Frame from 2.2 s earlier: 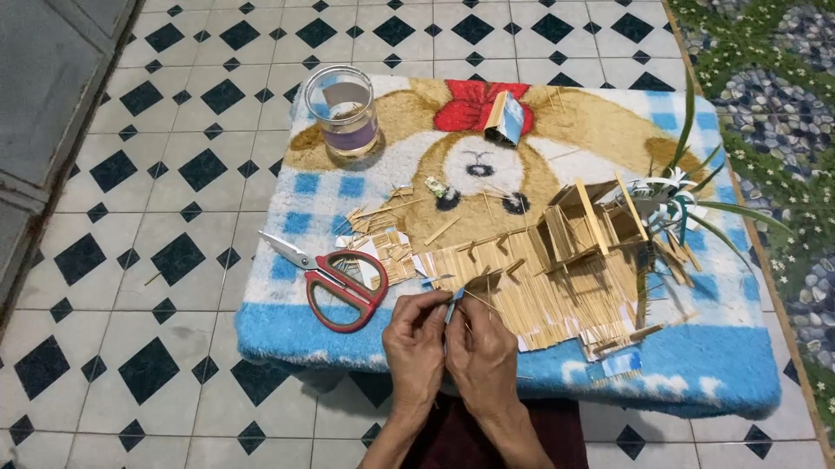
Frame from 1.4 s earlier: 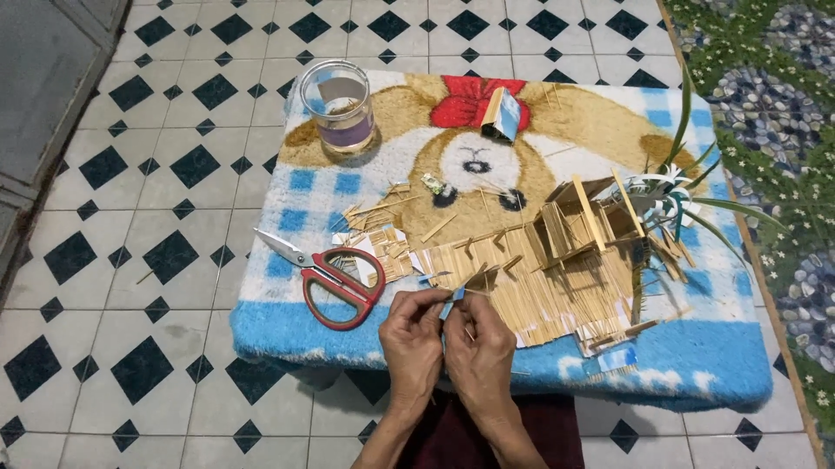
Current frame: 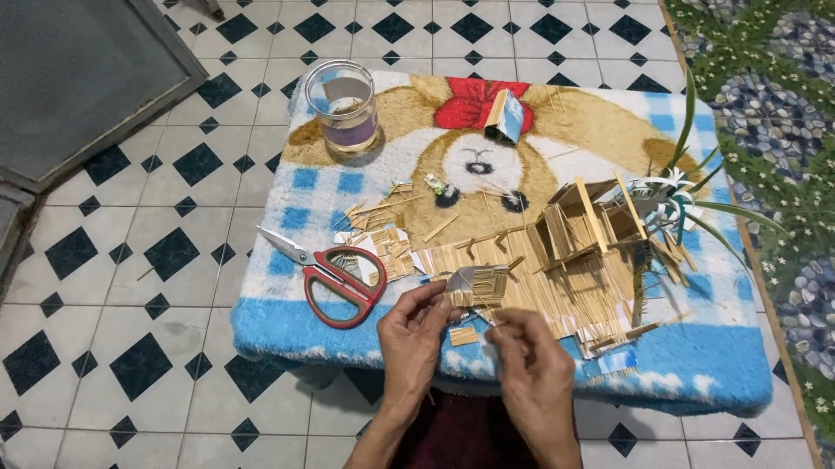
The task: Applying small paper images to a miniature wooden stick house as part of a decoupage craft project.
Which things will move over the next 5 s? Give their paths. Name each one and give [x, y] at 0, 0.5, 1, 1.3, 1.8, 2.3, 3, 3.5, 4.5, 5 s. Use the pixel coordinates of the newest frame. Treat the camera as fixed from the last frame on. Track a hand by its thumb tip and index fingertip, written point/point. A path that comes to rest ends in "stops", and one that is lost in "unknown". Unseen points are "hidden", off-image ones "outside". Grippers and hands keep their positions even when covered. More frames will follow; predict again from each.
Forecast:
left hand: [449, 306]/[446, 286] [453, 310]/[454, 298] [452, 309]/[454, 294] [452, 310]/[454, 292] [453, 308]/[456, 294] [455, 313]/[461, 300] [452, 308]/[456, 295] stops
right hand: [494, 337]/[496, 316] [464, 322]/[464, 310] [466, 325]/[467, 310] [466, 324]/[467, 310] [465, 322]/[467, 309] [462, 320]/[465, 311] [457, 318]/[461, 313] stops

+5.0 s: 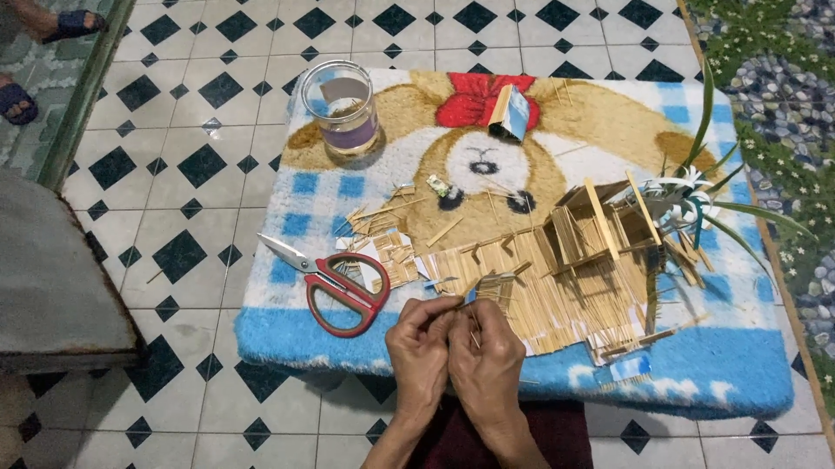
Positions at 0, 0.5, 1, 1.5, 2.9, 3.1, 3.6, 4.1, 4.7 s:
small stick wall panel with blue-and-white paper backing: [488, 290] [480, 289] [413, 263] [433, 274] [441, 276] stops
left hand: [454, 319]/[457, 304] [450, 312]/[451, 297] [389, 291]/[385, 271] [408, 302]/[408, 284] [414, 308]/[417, 291] stops
right hand: [460, 321]/[465, 321] [460, 324]/[464, 314] [480, 306]/[484, 291] [468, 328]/[463, 315] [422, 317]/[420, 311] [424, 317]/[419, 319] [424, 314]/[423, 320] stops

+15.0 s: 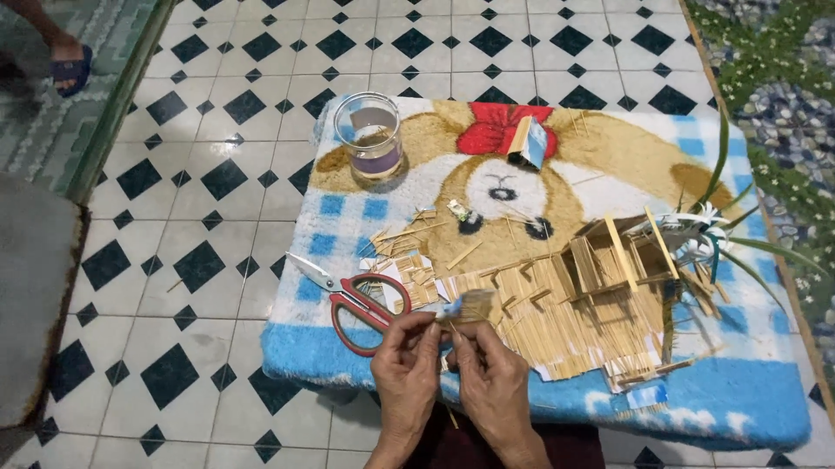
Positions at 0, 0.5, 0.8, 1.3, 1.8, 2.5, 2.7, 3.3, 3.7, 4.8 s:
small stick wall panel with blue-and-white paper backing: [467, 309] [421, 301] [423, 306] [439, 335] [442, 349] [444, 353] [442, 351] stops
left hand: [437, 333]/[432, 318] [395, 327]/[393, 311] [397, 333]/[395, 319] [441, 349]/[429, 312] [446, 364]/[437, 328] [445, 355]/[446, 335] [443, 354]/[444, 334] [444, 355]/[445, 339] [444, 356]/[445, 340] [436, 360]/[439, 339]
right hand: [454, 344]/[451, 336] [470, 330]/[470, 318] [459, 332]/[456, 327] [455, 348]/[453, 343] [460, 357]/[459, 353] [478, 359]/[475, 345] [474, 363]/[471, 355] [469, 366]/[464, 354] [466, 363]/[463, 354] [460, 355]/[457, 357]

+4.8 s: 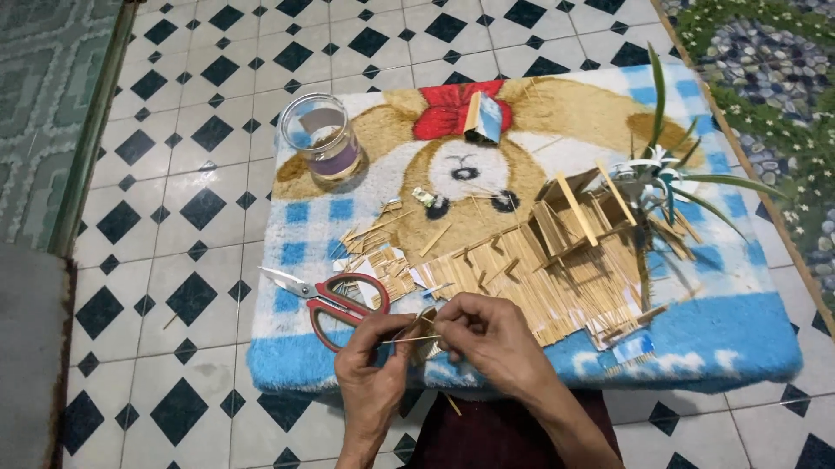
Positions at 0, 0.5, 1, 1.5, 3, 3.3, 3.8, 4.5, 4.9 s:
small stick wall panel with blue-and-white paper backing: [415, 335] [420, 329] [425, 320] [428, 318] [437, 308] [429, 297] [407, 301] [390, 269] [389, 269]
left hand: [414, 341]/[414, 320] [420, 336]/[417, 318] [425, 338]/[409, 299] [427, 344]/[385, 288] [419, 330]/[373, 261] [416, 323]/[377, 258] [388, 323]/[370, 276] [396, 297]/[380, 270] [395, 292]/[390, 275]
right hand: [437, 332]/[435, 335] [440, 322]/[431, 320] [437, 339]/[434, 323] [436, 348]/[435, 339] [460, 325]/[456, 319] [452, 313]/[446, 317] [447, 306]/[429, 312] [531, 335]/[530, 324] [478, 335]/[479, 326]

